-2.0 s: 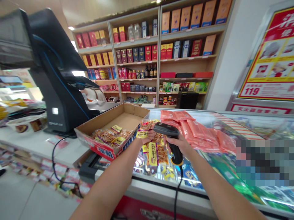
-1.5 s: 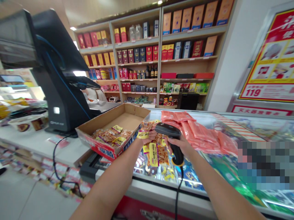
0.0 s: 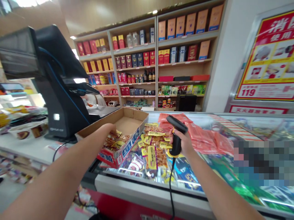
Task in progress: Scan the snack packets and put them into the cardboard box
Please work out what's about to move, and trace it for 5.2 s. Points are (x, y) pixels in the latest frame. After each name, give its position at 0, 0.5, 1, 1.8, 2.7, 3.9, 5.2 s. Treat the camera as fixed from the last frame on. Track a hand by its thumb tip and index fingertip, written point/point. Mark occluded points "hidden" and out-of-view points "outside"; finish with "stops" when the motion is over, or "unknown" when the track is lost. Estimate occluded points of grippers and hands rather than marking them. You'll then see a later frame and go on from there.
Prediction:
black barcode scanner: (177, 132) (177, 132) (177, 132) (168, 143) (180, 130) (185, 129) (172, 139)
yellow snack packet: hidden hidden (149, 122) (140, 129) (153, 125) hidden hidden
right hand: (173, 130)/(172, 132) (172, 130)/(171, 132) (172, 130)/(171, 133) (162, 143)/(162, 145) (177, 127)/(175, 130) (182, 125)/(180, 127) (164, 139)/(168, 142)

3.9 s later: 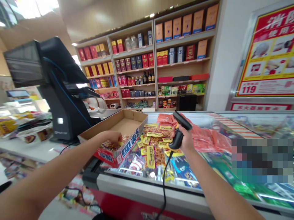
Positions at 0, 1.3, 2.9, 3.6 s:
black barcode scanner: (181, 128) (169, 139) (172, 133) (171, 133)
right hand: (178, 125)/(176, 127) (161, 139)/(165, 142) (166, 132)/(167, 136) (165, 132)/(166, 135)

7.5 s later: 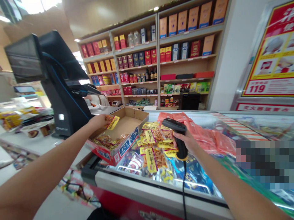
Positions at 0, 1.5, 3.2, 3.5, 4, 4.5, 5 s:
yellow snack packet: hidden hidden (107, 133) (129, 113) (154, 120) (145, 127) (150, 126)
right hand: (172, 133)/(171, 134) (171, 135)/(171, 138) (171, 134)/(172, 136) (171, 134)/(171, 137) (174, 133)/(173, 135) (169, 140)/(167, 139) (168, 138)/(167, 139)

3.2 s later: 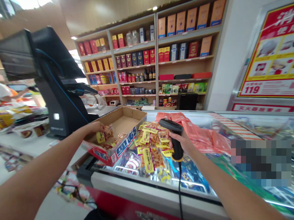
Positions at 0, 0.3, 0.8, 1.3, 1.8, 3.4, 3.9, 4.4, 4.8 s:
black barcode scanner: (175, 135) (175, 135) (176, 134) (172, 138) (171, 137) (180, 129) (180, 130) (178, 131) (178, 131)
yellow snack packet: (104, 133) (127, 113) (152, 120) (142, 126) (147, 126) (158, 126) hidden hidden hidden
yellow snack packet: hidden hidden hidden hidden hidden hidden hidden (119, 136) (121, 126)
left hand: (107, 126)/(105, 126) (125, 111)/(124, 110) (148, 117)/(147, 117) (151, 126)/(146, 128) (149, 121)/(146, 124) (157, 122)/(153, 123) (136, 122)/(133, 122) (121, 139)/(124, 133) (121, 126)/(117, 123)
right hand: (169, 134)/(169, 135) (168, 134)/(169, 136) (172, 133)/(170, 135) (167, 139)/(165, 138) (165, 138)/(164, 138) (176, 128)/(174, 130) (175, 128)/(173, 131) (172, 129)/(171, 132) (172, 130)/(171, 133)

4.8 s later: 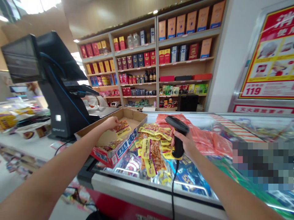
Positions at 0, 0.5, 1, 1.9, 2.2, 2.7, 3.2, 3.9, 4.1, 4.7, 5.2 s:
black barcode scanner: (179, 133) (178, 134) (176, 135) (171, 141) (178, 133) (181, 131) (180, 132) (179, 132) (179, 133) (178, 133) (175, 138)
yellow snack packet: (122, 128) (152, 121) (145, 127) (143, 131) (149, 125) (158, 127) hidden hidden hidden hidden hidden
yellow snack packet: hidden hidden hidden hidden hidden hidden (117, 143) (116, 139) (119, 137) (127, 123) (152, 126)
left hand: (122, 127)/(118, 124) (150, 120)/(146, 119) (149, 121)/(148, 127) (150, 124)/(148, 130) (147, 121)/(145, 124) (149, 119)/(149, 119) (118, 147)/(118, 141) (112, 137)/(112, 133) (115, 134)/(114, 133) (128, 114)/(125, 116) (144, 121)/(146, 122)
right hand: (173, 131)/(172, 135) (171, 133)/(171, 136) (170, 135)/(169, 137) (166, 142)/(164, 147) (173, 131)/(172, 134) (176, 128)/(174, 132) (174, 129)/(174, 134) (173, 130)/(173, 134) (173, 130)/(173, 132) (172, 131)/(172, 135) (168, 137)/(168, 139)

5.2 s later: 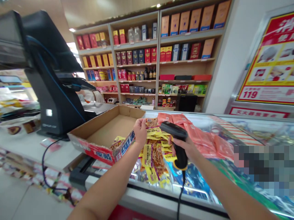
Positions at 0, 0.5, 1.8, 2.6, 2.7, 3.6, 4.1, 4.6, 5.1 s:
black barcode scanner: (178, 140) (175, 141) (180, 136) (179, 137) (179, 136) (177, 138) (174, 140) (171, 142) (176, 140)
yellow snack packet: hidden hidden (111, 143) (147, 119) (149, 119) (155, 128) (156, 132) (152, 129) (148, 125)
left hand: (144, 119)/(146, 121) (145, 122)/(147, 123) (118, 136)/(115, 132) (146, 116)/(144, 118) (149, 117)/(147, 120) (154, 130)/(149, 131) (161, 135)/(158, 130) (158, 131)/(157, 130) (140, 122)/(140, 124)
right hand: (171, 139)/(170, 141) (168, 141)/(168, 144) (173, 134)/(172, 138) (172, 135)/(172, 138) (172, 135)/(172, 138) (172, 136)/(169, 135) (167, 140)/(165, 136) (163, 145)/(162, 143) (169, 143)/(169, 142)

